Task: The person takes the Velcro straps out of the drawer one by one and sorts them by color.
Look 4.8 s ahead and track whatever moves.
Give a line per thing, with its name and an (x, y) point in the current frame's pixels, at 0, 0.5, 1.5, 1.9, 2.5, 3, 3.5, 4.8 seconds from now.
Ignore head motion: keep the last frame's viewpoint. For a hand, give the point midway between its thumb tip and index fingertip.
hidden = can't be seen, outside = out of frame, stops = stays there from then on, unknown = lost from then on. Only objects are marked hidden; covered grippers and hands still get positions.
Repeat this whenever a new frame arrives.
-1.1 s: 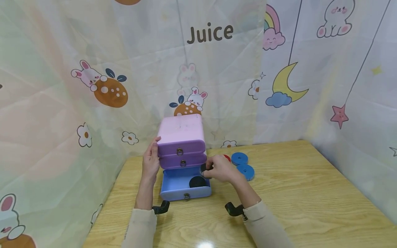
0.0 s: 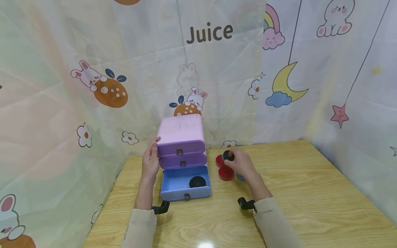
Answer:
small black Velcro strap roll: (228, 156) (233, 156) (246, 154) (250, 154) (254, 156) stops
right hand: (229, 160) (234, 159) (248, 155) (252, 154) (257, 157) (256, 157) (245, 149) (216, 152)

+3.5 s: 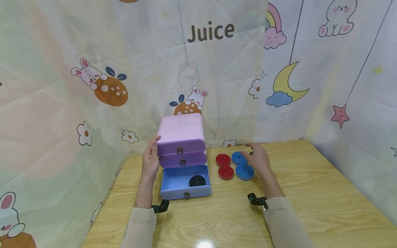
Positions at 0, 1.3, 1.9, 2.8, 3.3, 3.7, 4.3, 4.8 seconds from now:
right hand: (245, 148) (216, 151) (207, 159) (204, 164) (199, 170) (198, 177) (198, 184) (198, 184)

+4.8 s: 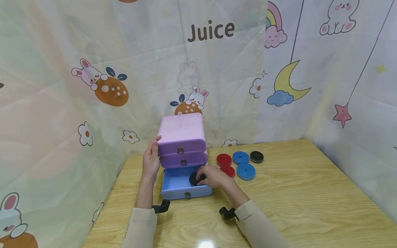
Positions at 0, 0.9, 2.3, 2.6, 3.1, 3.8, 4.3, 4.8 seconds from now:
large black Velcro strap roll: (197, 179) (196, 179) (195, 177) (196, 176) (199, 176) (209, 168) (217, 164) (230, 159)
right hand: (199, 184) (200, 183) (199, 181) (199, 181) (201, 180) (212, 172) (220, 168) (231, 163)

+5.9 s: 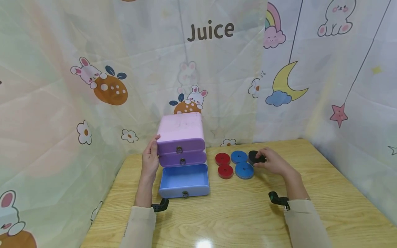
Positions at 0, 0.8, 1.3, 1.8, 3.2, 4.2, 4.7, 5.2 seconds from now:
large black Velcro strap roll: (259, 158) (261, 166) (260, 167) hidden (261, 167) stops
right hand: (257, 163) (263, 171) (258, 167) (236, 158) (201, 173) (186, 189) (188, 205) (190, 212)

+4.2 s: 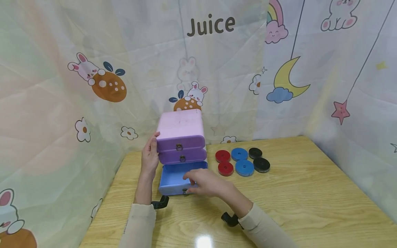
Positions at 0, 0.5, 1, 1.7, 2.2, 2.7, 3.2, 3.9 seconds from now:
blue plastic drawer: (184, 179) (184, 179) (184, 179) (184, 179) (185, 177) (185, 173) (185, 169) (185, 168)
right hand: (186, 187) (188, 203) (190, 210) (188, 196) (187, 191) (186, 183) (187, 177) (188, 175)

